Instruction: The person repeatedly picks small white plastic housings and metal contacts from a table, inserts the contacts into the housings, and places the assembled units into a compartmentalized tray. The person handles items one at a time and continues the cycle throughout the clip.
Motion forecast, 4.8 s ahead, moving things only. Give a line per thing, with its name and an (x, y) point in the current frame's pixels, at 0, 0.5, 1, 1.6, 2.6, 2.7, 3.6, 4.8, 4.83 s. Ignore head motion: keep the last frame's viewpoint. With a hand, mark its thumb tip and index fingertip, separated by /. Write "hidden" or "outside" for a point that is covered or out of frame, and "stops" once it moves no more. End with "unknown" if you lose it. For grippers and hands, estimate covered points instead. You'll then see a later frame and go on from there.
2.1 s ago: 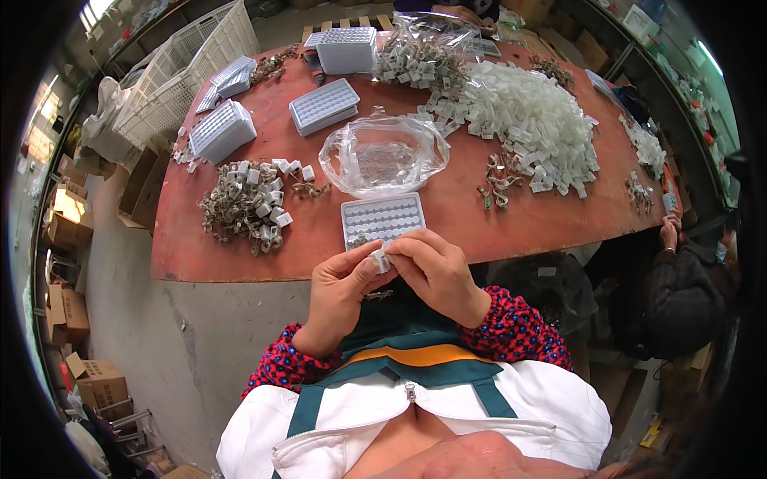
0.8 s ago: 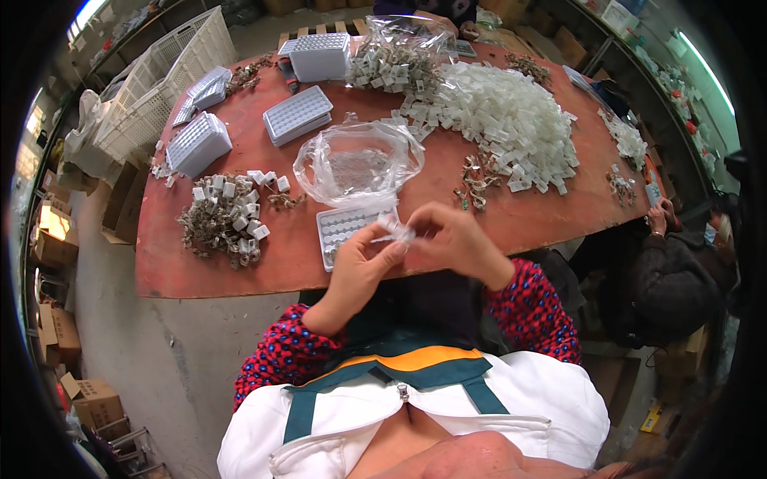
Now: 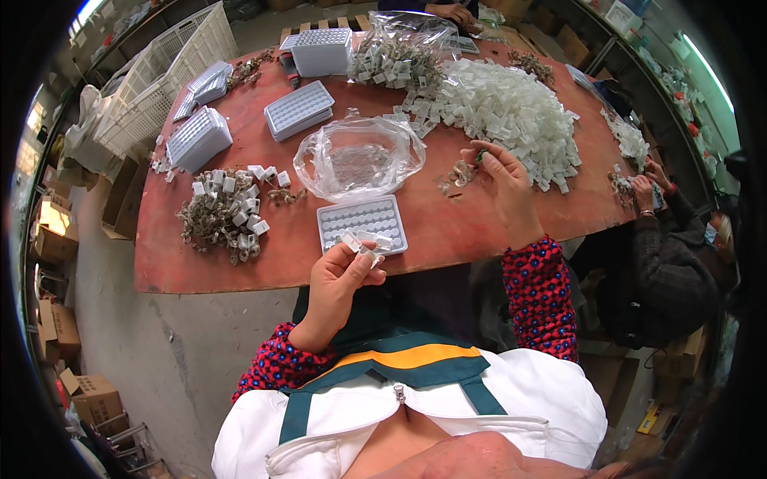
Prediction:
white hinged plastic housing: (355, 244) (349, 245) (349, 248) (390, 233) (425, 189) (434, 192) (412, 195) stops
coiled light wire with contact board: hidden hidden hidden hidden hidden hidden (441, 203) (476, 216) (476, 216)
coiled light wire with contact board: hidden hidden hidden hidden (452, 199) (460, 201) (436, 193) (432, 170) (432, 170)
coiled light wire with contact board: (457, 178) (455, 209) (459, 182) (459, 232) stops
left hand: (363, 255)/(372, 245) (358, 256)/(366, 244) (358, 259)/(367, 246) (401, 247)/(410, 234) (441, 189)/(446, 196) (446, 191)/(452, 201) (428, 189)/(439, 204) (434, 189)/(440, 194) (433, 193)/(440, 199)
right hand: (487, 152)/(474, 140) (475, 189)/(469, 171) (488, 158)/(484, 150) (476, 176)/(473, 169) (474, 175)/(468, 163) (470, 174)/(465, 162) (471, 186)/(484, 160) (480, 213)/(482, 198) (479, 219)/(479, 203)

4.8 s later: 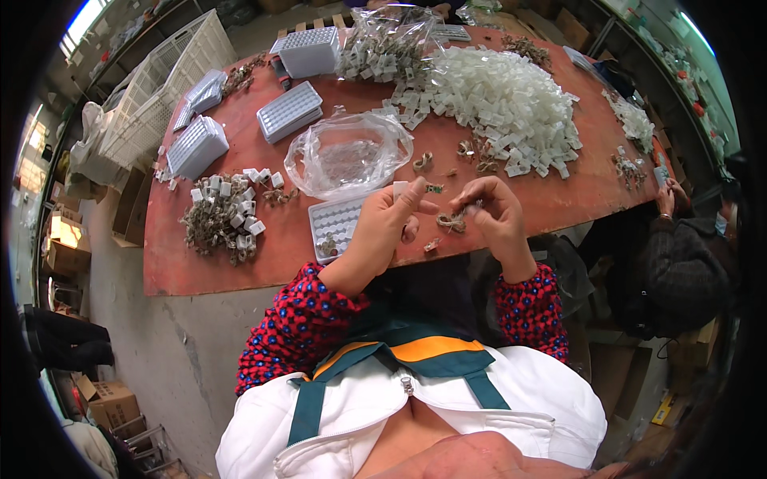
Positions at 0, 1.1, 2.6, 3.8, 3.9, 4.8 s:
white hinged plastic housing: (401, 189) (365, 254) (371, 254) (366, 262) (365, 262) (352, 246)
coiled light wire with contact board: (466, 206) (404, 254) (409, 301) (401, 311) (399, 310) (374, 291)
left hand: (419, 185)/(428, 191) (390, 256)/(395, 242) (382, 284)/(375, 257) (378, 288)/(371, 262) (377, 286)/(370, 261) (357, 263)/(358, 243)
right hand: (470, 208)/(468, 192) (414, 252)/(404, 238) (389, 271)/(384, 269) (386, 274)/(381, 274) (385, 275)/(382, 275) (374, 274)/(371, 269)

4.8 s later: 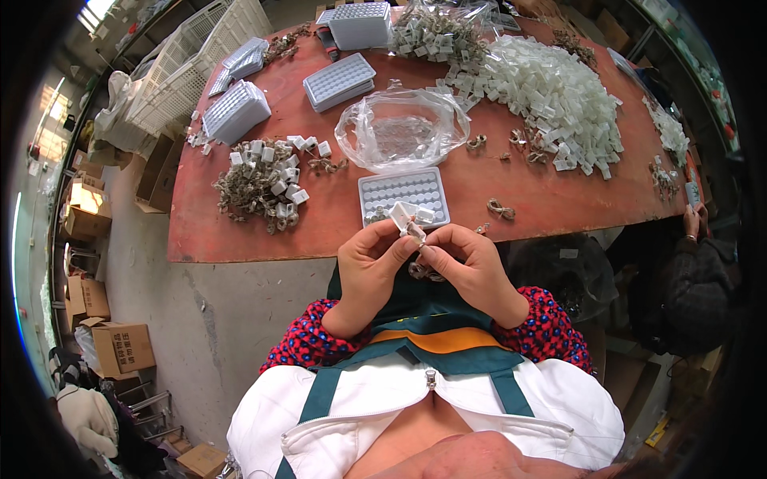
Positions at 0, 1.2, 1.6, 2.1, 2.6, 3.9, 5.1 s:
white hinged plastic housing: (405, 223) (335, 218) (341, 215) (348, 218) (358, 217) stops
white hinged plastic housing: (419, 212) (414, 213) (416, 205) hidden hidden hidden (412, 190)
coiled light wire with contact board: (424, 271) (369, 266) (363, 260) (368, 265) (372, 264) stops
left hand: (410, 240)/(411, 220) (333, 228)/(347, 213) (335, 226)/(344, 213) (346, 231)/(352, 215) (357, 234)/(359, 213) stops
right hand: (425, 253)/(422, 248) (432, 215)/(435, 207) (418, 208)/(419, 195) (405, 189)/(399, 181) (395, 208)/(385, 200) (391, 219)/(390, 211) (380, 219)/(376, 209)

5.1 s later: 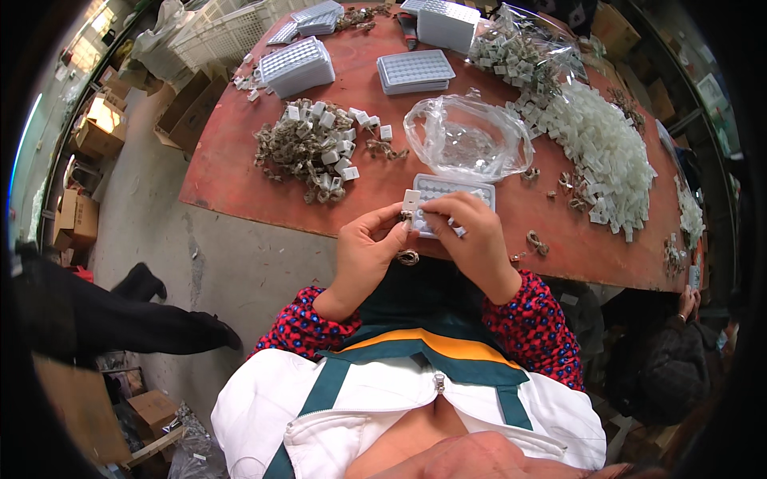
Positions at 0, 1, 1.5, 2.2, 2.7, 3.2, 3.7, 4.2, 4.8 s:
white hinged plastic housing: (410, 208) (434, 215) (439, 241) (428, 223) (425, 223) (432, 214) (432, 212) (430, 213) (444, 230)
coiled light wire with contact board: (407, 256) (427, 265) (428, 284) (431, 264) (430, 258) (436, 251) (436, 251) (437, 251) (440, 269)
left hand: (405, 225)/(406, 204) (430, 229)/(434, 208) (434, 249)/(436, 222) (424, 233)/(427, 207) (420, 230)/(422, 205) (429, 222)/(431, 198) (429, 221)/(432, 197) (409, 204)/(427, 195) (425, 218)/(446, 208)
right hand: (431, 220)/(430, 209) (440, 216)/(441, 201) (447, 253)/(444, 233) (455, 152)/(457, 141) (457, 137)/(461, 133) (468, 133)/(463, 128) (472, 130)/(472, 125) (475, 163)/(466, 149) (481, 223)/(479, 209)

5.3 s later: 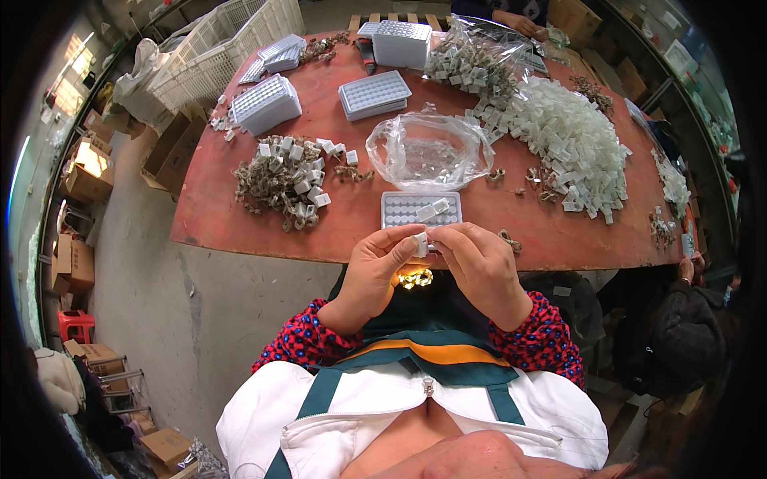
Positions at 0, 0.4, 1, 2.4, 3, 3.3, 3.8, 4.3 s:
white hinged plastic housing: (433, 210) (433, 210) (433, 210) (433, 210) (433, 210) (433, 210) (437, 205) (429, 238)
coiled light wire with contact board: (495, 176) (495, 176) (495, 176) (494, 226) (476, 291) (481, 276) (487, 255) (451, 239)
left hand: (407, 242)/(424, 229) (415, 243)/(426, 233) (412, 240)/(429, 234) (468, 222)/(477, 198) (452, 251)/(457, 239) (448, 261)/(453, 253) (439, 214)/(434, 194) (439, 249)/(448, 224)
right hand: (440, 252)/(435, 229) (441, 254)/(436, 231) (443, 246)/(443, 237) (501, 228)/(489, 205) (467, 261)/(466, 246) (462, 269)/(464, 256) (485, 240)/(483, 231) (463, 240)/(458, 233)

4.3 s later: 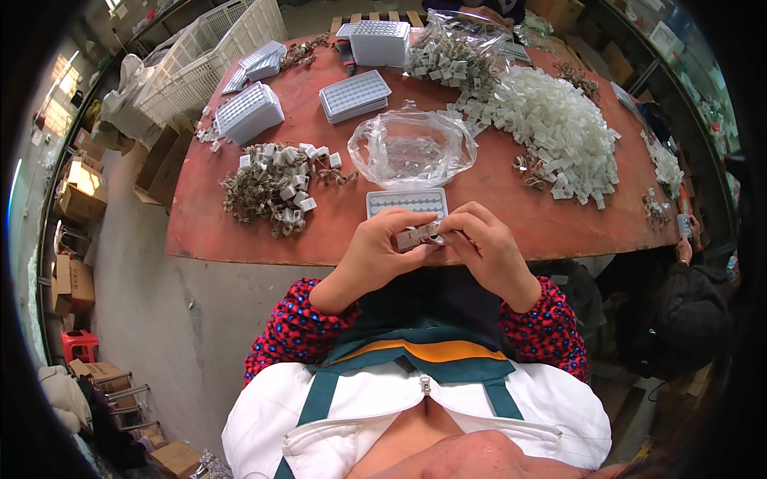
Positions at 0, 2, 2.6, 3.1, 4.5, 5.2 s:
white hinged plastic housing: (415, 236) (397, 229) (397, 231) (398, 233) (381, 234) (362, 234)
coiled light wire with contact board: (436, 235) hidden hidden hidden hidden (358, 288)
left hand: (426, 246)/(433, 220) (397, 241)/(409, 222) (397, 244)/(403, 223) (399, 245)/(406, 228) (380, 249)/(382, 228) (363, 248)/(365, 232)
right hand: (449, 235)/(444, 228) (421, 251)/(415, 250) (422, 256)/(426, 248) (423, 254)/(426, 247) (393, 254)/(394, 242) (397, 230)/(394, 219)

